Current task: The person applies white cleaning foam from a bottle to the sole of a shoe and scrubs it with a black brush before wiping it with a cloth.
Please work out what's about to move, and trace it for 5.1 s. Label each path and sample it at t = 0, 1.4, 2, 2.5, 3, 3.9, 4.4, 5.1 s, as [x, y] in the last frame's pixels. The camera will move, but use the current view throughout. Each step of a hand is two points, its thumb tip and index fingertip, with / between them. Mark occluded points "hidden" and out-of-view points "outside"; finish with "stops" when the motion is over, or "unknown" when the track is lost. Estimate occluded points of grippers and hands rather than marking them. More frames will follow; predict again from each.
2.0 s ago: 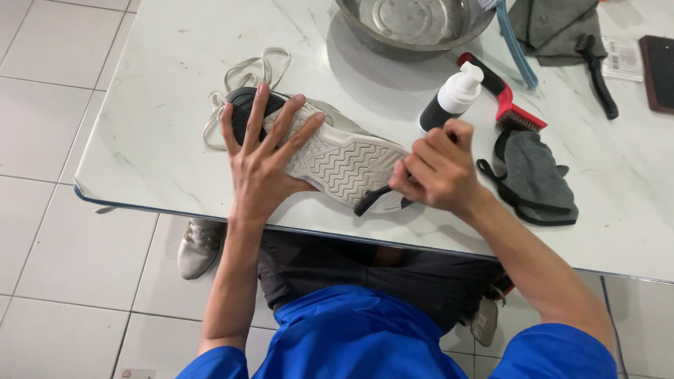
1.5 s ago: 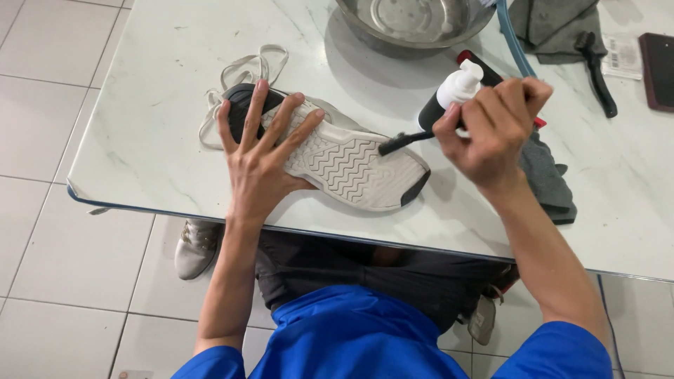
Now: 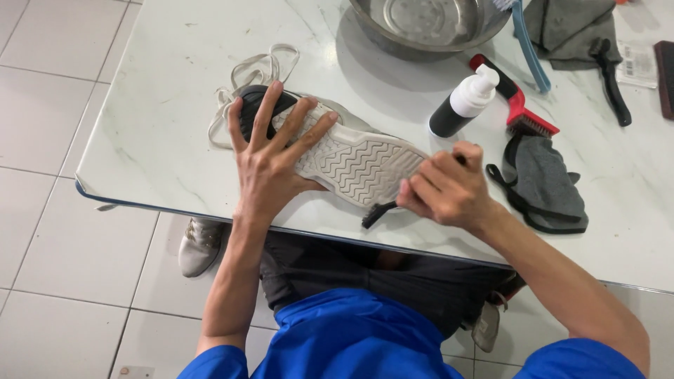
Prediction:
thin black scrubbing brush: [406, 198] [415, 197] [430, 177] [441, 179] [465, 177] [479, 157] [466, 169] [475, 163]
right hand: [406, 177]/[425, 191] [420, 171]/[436, 182] [448, 151]/[458, 168] [449, 158]/[466, 172] [485, 153]/[491, 170] [505, 130]/[509, 149] [489, 142]/[493, 160] [496, 135]/[502, 151]

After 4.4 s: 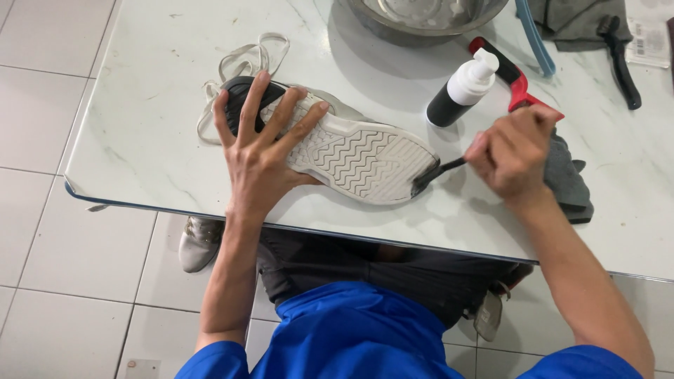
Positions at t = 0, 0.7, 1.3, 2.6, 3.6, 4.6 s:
thin black scrubbing brush: [463, 161] [473, 155] [482, 144] [454, 139] [400, 184] [417, 160]
right hand: [486, 133]/[492, 151] [495, 124]/[501, 141] [507, 114]/[511, 133] [480, 113]/[486, 131] [400, 159]/[420, 169] [430, 129]/[447, 150]

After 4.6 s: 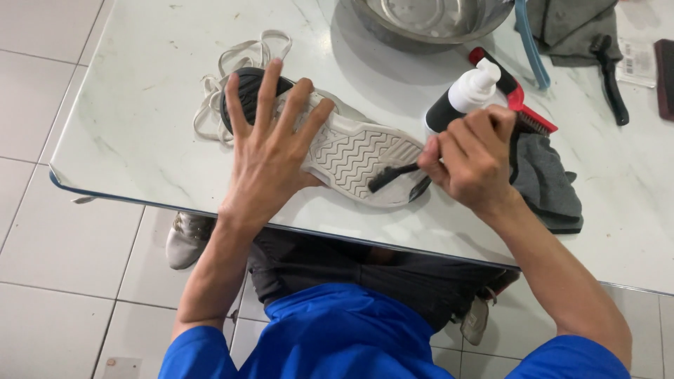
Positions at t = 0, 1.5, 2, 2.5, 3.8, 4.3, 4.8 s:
white sneaker with black heel: [323, 140] [328, 139] [327, 134] [327, 136] [325, 136] [330, 125] [336, 116]
thin black scrubbing brush: [419, 165] [451, 134] [447, 57] outside [441, 158] [429, 171] [449, 165]
left hand: [325, 188]/[330, 103] [337, 173]/[351, 112] [339, 175]/[350, 111] [333, 173]/[350, 113] [336, 174]/[350, 111] [333, 181]/[355, 99] [333, 177]/[366, 96]
right hand: [433, 136]/[449, 157] [472, 108]/[480, 132] outside/[608, 27] [475, 6]/[480, 10] [450, 157]/[446, 157] [444, 160]/[440, 157] [456, 163]/[452, 158]

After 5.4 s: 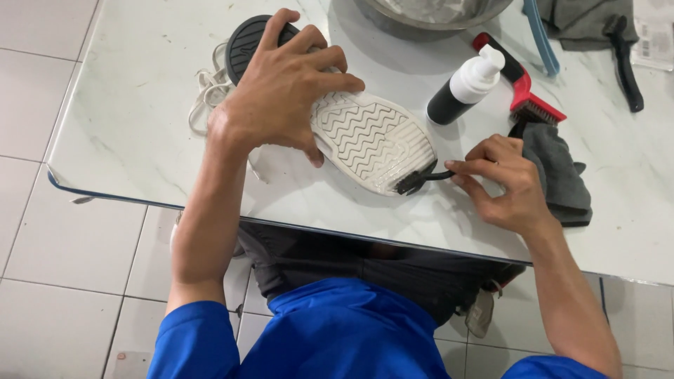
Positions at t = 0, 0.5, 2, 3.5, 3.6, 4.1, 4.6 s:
white sneaker with black heel: [331, 106] [328, 112] stops
thin black scrubbing brush: [448, 174] [462, 166] [453, 135] [459, 124] [439, 142] [427, 155] [457, 105]
right hand: [462, 170]/[457, 165] [468, 168]/[462, 159] [457, 141]/[453, 137] [462, 125]/[457, 126] [444, 141]/[442, 142] [438, 141]/[434, 144] [464, 106]/[457, 109]

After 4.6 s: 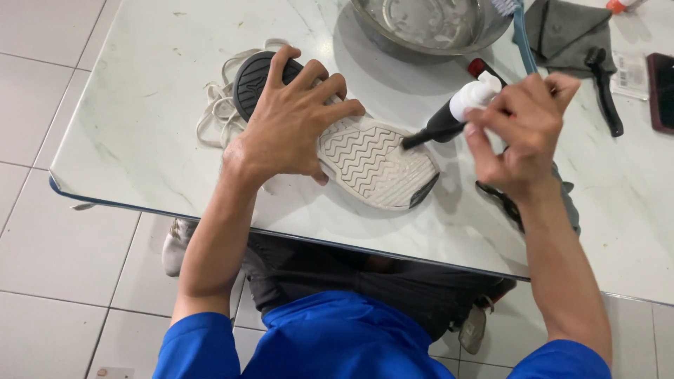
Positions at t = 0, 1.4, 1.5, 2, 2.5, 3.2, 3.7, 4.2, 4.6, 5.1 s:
thin black scrubbing brush: [458, 125] [450, 133] [440, 136] [408, 169] [440, 128] [444, 129] [418, 172] [456, 149] [487, 142] [446, 181]
right hand: [465, 126]/[458, 129] [467, 126]/[461, 133] [453, 134]/[448, 136] [418, 166]/[413, 161] [451, 127]/[450, 132] [456, 131]/[454, 136] [423, 170]/[422, 173] [454, 181]/[459, 151] [490, 147]/[487, 146] [466, 168]/[468, 174]

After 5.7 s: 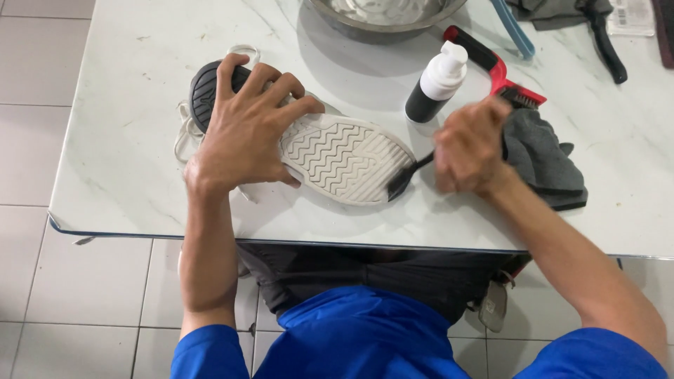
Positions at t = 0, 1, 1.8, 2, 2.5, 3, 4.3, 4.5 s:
thin black scrubbing brush: [434, 157] [386, 143] [379, 139] [358, 164] outside outside [494, 38] [494, 38]
gray cloth with black trim: [541, 158] [541, 158] [541, 158] [541, 158] [541, 158] [541, 158] [487, 189] [349, 260]
right hand: [452, 150]/[452, 156] [382, 147]/[417, 141] [376, 137]/[397, 139] [353, 171]/[376, 167] outside outside [505, 215]/[497, 181] [372, 298]/[358, 244]

